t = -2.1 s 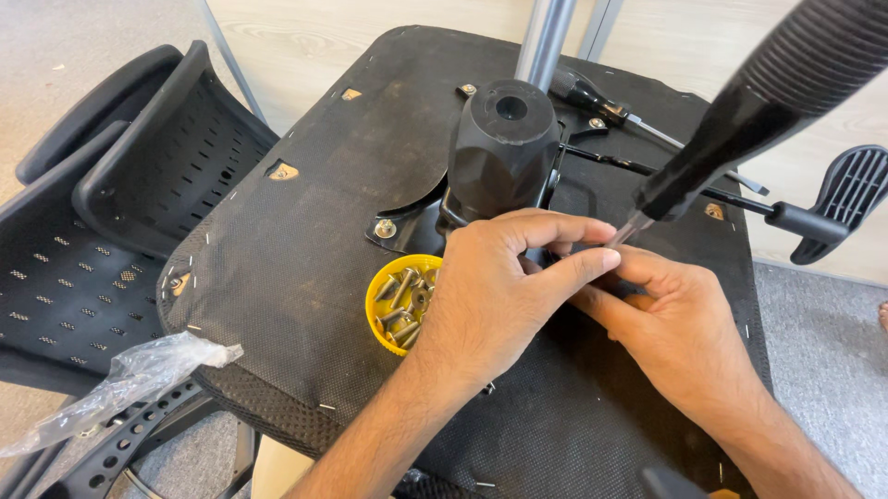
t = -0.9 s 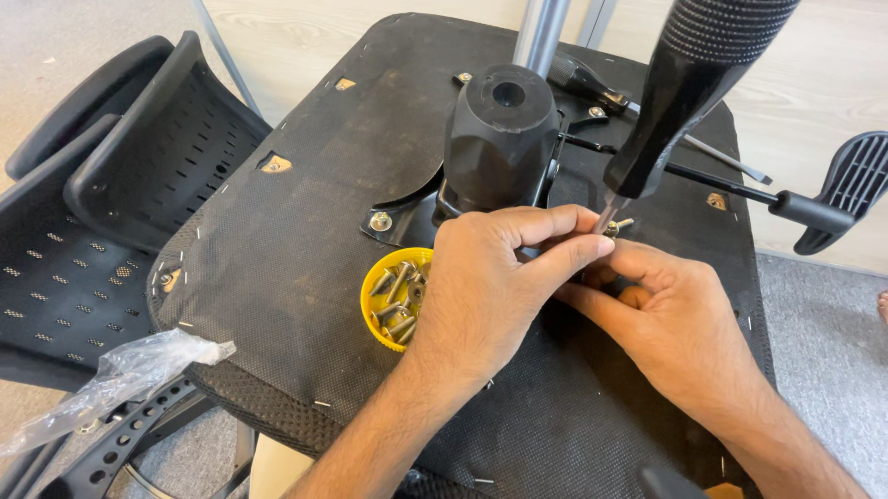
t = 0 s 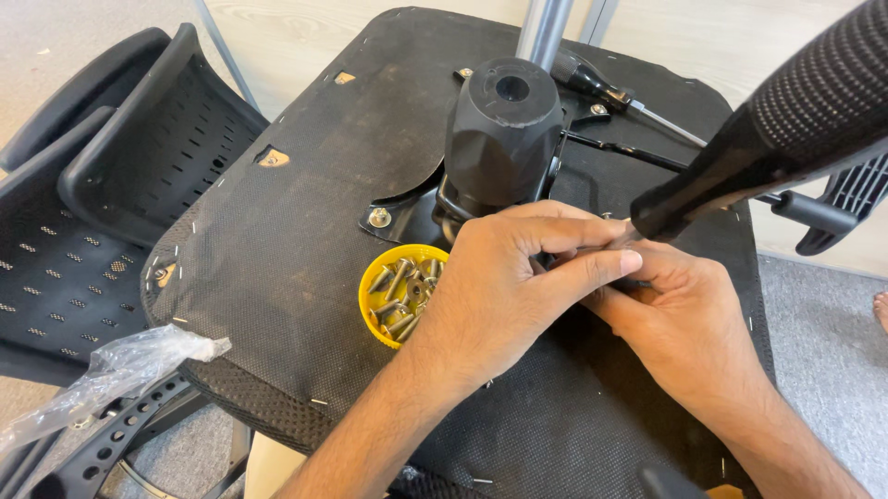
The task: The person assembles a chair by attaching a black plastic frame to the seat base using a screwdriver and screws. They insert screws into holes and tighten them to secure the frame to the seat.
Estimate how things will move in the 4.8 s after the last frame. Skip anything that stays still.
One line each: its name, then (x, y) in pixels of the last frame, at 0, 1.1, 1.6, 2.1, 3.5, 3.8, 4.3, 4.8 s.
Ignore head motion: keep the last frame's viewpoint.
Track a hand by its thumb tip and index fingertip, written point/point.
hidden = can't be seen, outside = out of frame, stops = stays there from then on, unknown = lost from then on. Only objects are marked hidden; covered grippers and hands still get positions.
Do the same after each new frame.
large black-handled screwdriver: (721, 173) (672, 131) (560, 138) (603, 128) (655, 117) (663, 123) (672, 105) (725, 102)
left hand: (629, 259)/(627, 230) (618, 250)/(609, 229) (601, 238)/(619, 205) (600, 241)/(589, 248) (638, 228)/(625, 214) (642, 228)/(623, 216) (622, 230)/(626, 199) (643, 244)/(636, 219)
right hand: (589, 284)/(580, 262) (575, 286)/(568, 251) (577, 285)/(563, 263) (581, 273)/(575, 255) (579, 286)/(576, 260) (589, 271)/(581, 255) (595, 275)/(584, 249) (593, 291)/(580, 282)

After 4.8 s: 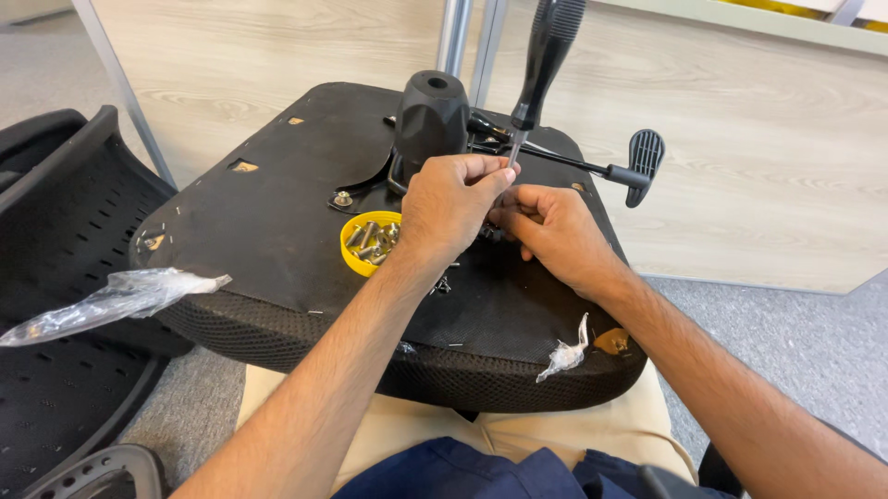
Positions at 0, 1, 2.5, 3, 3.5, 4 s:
large black-handled screwdriver: (531, 97) (545, 99) (531, 96) (531, 98) (545, 103) (557, 112)
left hand: (512, 172)/(509, 169) (522, 175)/(522, 169) (519, 172)/(521, 165) (522, 174)/(511, 167) (529, 169)/(529, 162) (535, 183)/(518, 177)
right hand: (495, 216)/(487, 219) (501, 214)/(502, 231) (505, 217)/(496, 212) (501, 218)/(497, 212) (503, 218)/(493, 217) (504, 224)/(498, 226)

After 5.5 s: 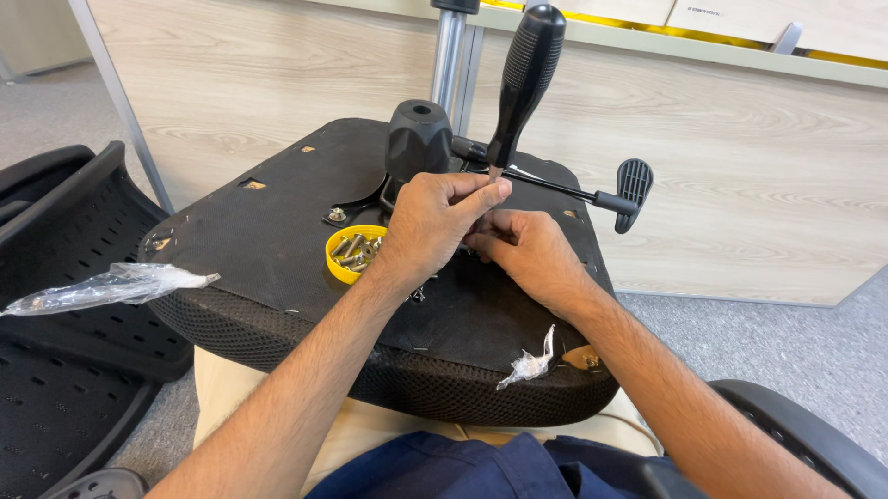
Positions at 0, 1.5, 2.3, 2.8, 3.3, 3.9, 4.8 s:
large black-handled screwdriver: (506, 133) (487, 114) (531, 144) (601, 163) (590, 160) (558, 204) (547, 210)
silver bolt with washer: hidden (472, 234) (475, 236) (477, 233) hidden hidden (485, 270)
left hand: (505, 189)/(499, 208) (461, 146)/(473, 162) (484, 176)/(491, 194) (488, 241)/(476, 220) (482, 239)/(463, 238) (496, 241)/(465, 237) (496, 291)/(495, 277)
right hand: (474, 238)/(467, 239) (471, 245)/(473, 223) (500, 188)/(491, 169) (564, 167)/(551, 178) (555, 169)/(549, 179) (510, 192)/(523, 188) (500, 198)/(503, 201)

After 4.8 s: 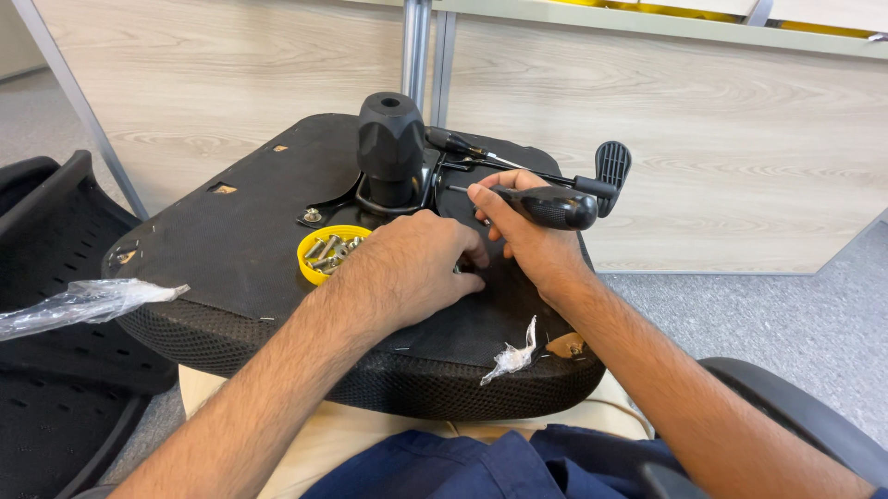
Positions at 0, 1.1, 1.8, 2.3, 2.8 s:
large black-handled screwdriver: (524, 202) (527, 196) (456, 96) (334, 85) (317, 82)
silver bolt with washer: (459, 269) (412, 270) stops
left hand: (474, 289)/(473, 274) (295, 211)/(301, 194) (308, 228)/(306, 201) (308, 239)/(310, 212) (307, 213)/(316, 211)
right hand: (474, 193)/(479, 195) (473, 196)/(479, 182) (389, 120)/(418, 145) (296, 104)/(334, 118) (284, 95)/(334, 113)

